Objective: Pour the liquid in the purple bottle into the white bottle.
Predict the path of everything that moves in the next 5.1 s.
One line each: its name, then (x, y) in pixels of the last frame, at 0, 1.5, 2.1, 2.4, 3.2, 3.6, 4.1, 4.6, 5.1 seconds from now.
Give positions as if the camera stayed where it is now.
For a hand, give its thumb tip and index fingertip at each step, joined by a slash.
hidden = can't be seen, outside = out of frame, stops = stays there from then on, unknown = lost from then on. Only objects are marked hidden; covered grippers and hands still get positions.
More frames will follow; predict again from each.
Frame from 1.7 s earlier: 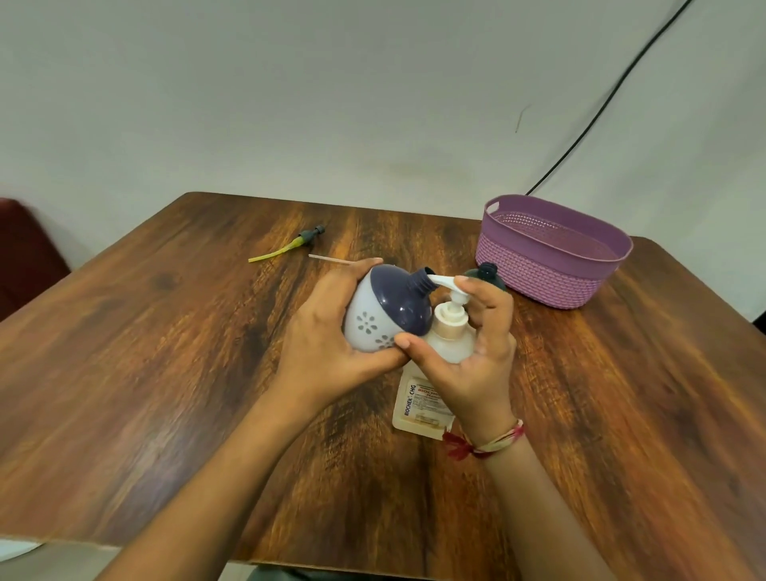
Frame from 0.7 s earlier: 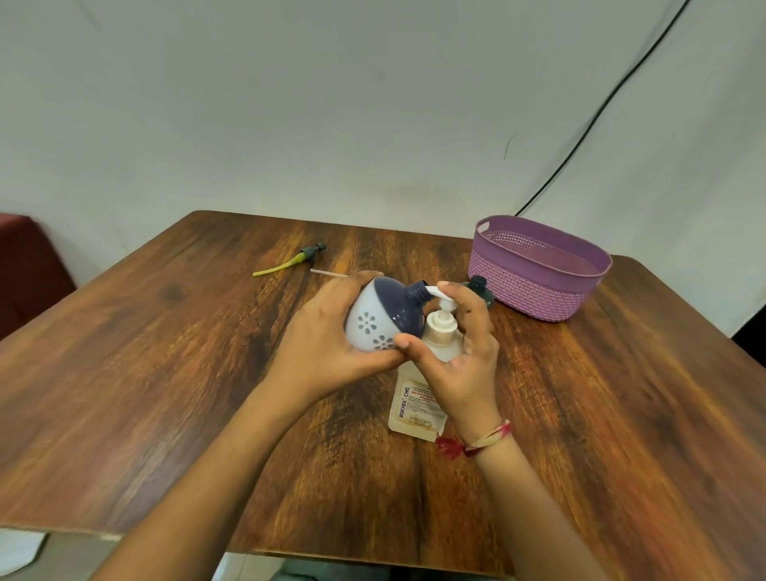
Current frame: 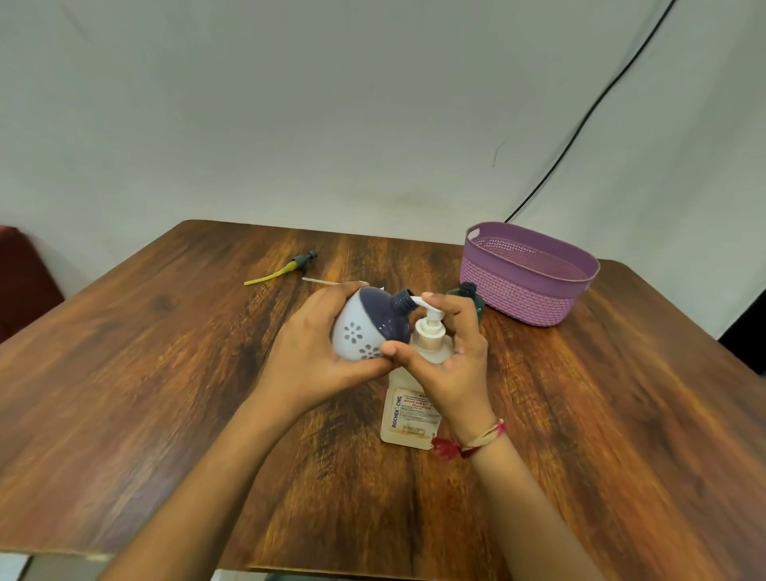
right hand: (389, 341)/(423, 294) (391, 339)/(423, 290) (392, 338)/(431, 279) (391, 337)/(428, 291) (386, 341)/(424, 289) (390, 336)/(424, 284) (389, 339)/(425, 284) (386, 342)/(443, 262) (397, 332)/(435, 261)

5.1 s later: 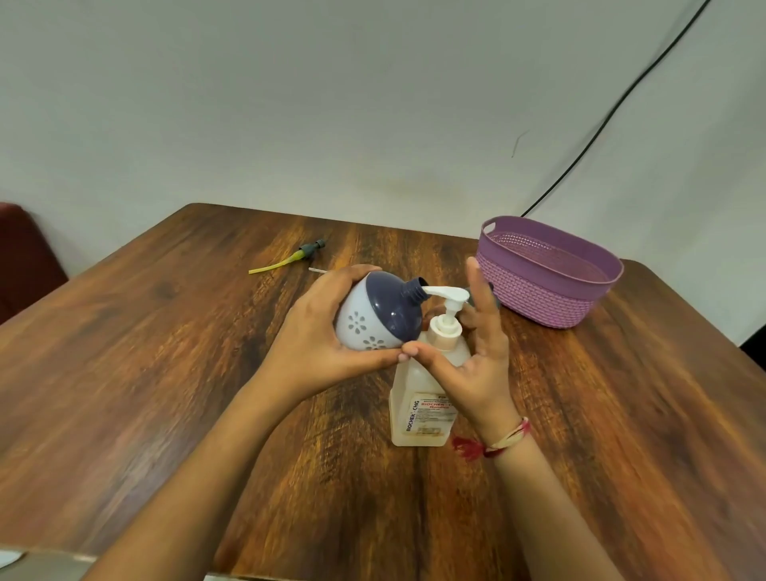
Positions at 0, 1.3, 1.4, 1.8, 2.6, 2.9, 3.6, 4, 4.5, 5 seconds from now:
right hand: (412, 337)/(457, 261) (431, 334)/(451, 287) (433, 325)/(449, 291) (426, 325)/(446, 285) (447, 325)/(451, 273) (447, 320)/(451, 271) (454, 319)/(452, 287) (433, 318)/(443, 281) (448, 317)/(446, 285) (459, 258)/(416, 298)

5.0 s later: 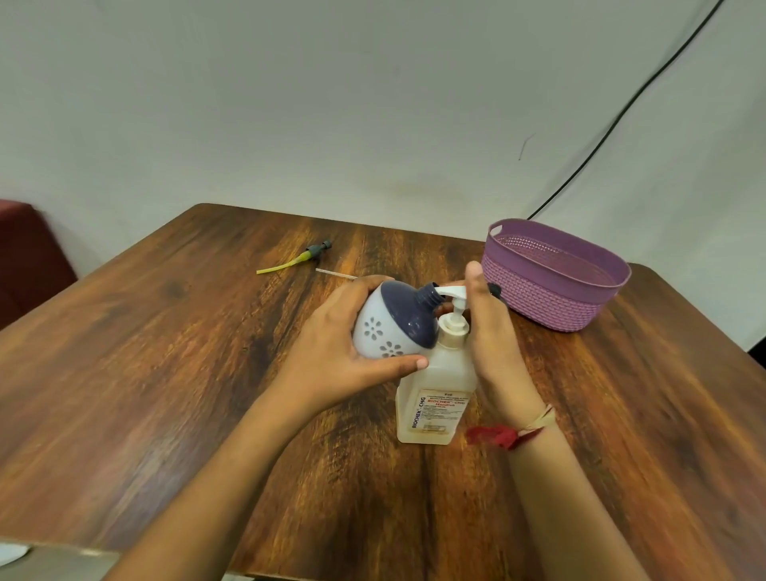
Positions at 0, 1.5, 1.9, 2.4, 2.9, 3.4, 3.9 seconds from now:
right hand: (470, 260)/(426, 299) (455, 275)/(430, 292) (453, 275)/(427, 298) (460, 281)/(439, 298) (443, 269)/(426, 302) (470, 256)/(432, 294) (473, 254)/(425, 292)

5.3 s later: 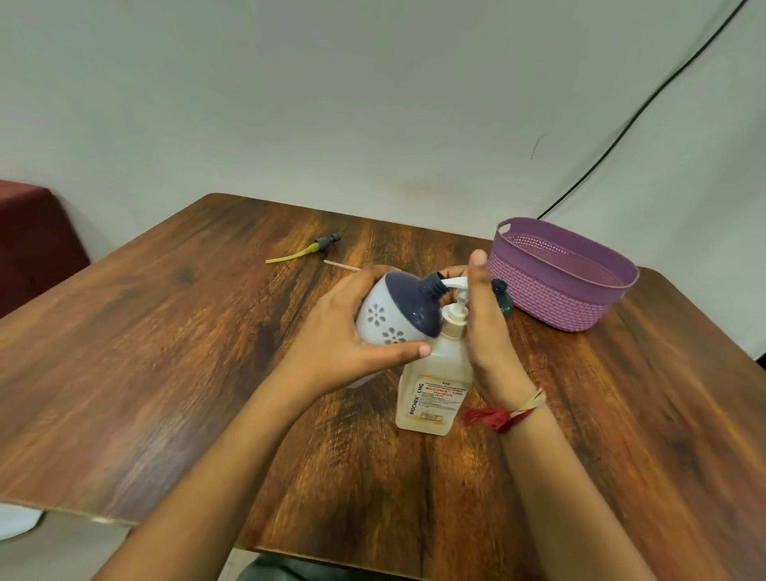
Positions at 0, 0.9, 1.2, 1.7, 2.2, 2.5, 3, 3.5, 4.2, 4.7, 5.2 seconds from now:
right hand: (474, 249)/(433, 283) (467, 254)/(440, 281) (477, 243)/(433, 285) (468, 250)/(433, 281) (459, 251)/(432, 278) (453, 267)/(435, 273) (455, 260)/(432, 266) (451, 264)/(437, 267) (452, 243)/(422, 263) (458, 251)/(429, 268) (458, 244)/(429, 270)

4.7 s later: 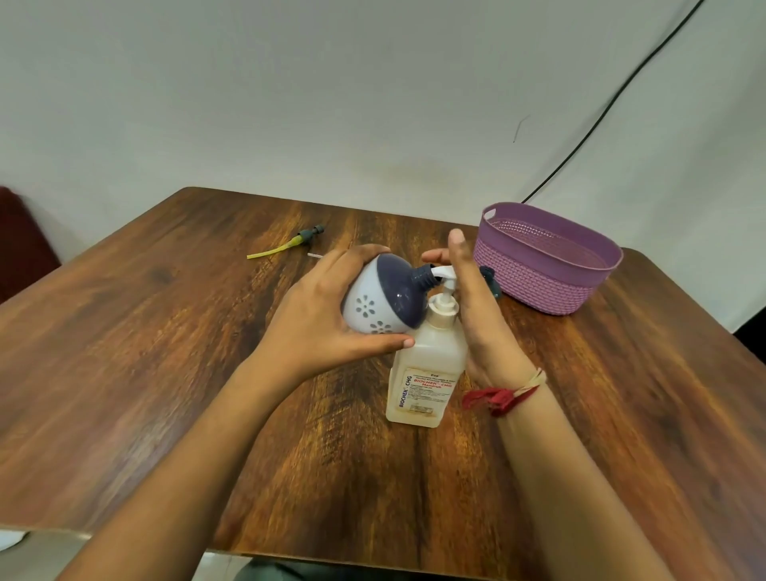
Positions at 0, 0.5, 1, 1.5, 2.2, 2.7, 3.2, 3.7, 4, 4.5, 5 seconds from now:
right hand: (443, 240)/(415, 258) (443, 233)/(415, 260) (439, 244)/(417, 260) (439, 242)/(419, 266) (421, 240)/(403, 231) (418, 238)/(406, 240) (427, 255)/(402, 254) (423, 257)/(397, 259) (427, 245)/(400, 250) (431, 247)/(399, 245) (427, 256)/(401, 257)

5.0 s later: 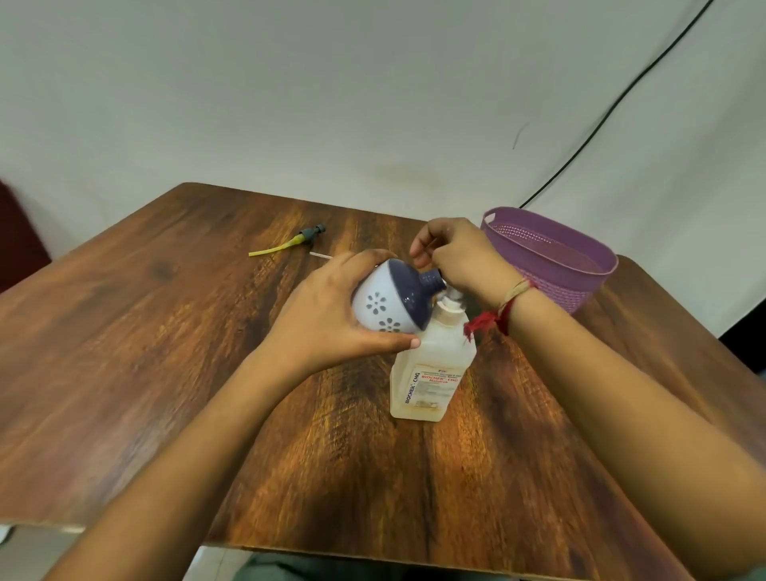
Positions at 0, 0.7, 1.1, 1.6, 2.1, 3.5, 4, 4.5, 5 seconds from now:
right hand: (438, 257)/(413, 257) (439, 245)/(414, 242) (439, 239)/(413, 234) (439, 243)/(413, 235) (429, 238)/(410, 226) (431, 243)/(408, 248) (431, 251)/(408, 253) (431, 253)/(409, 261) (431, 247)/(411, 255)

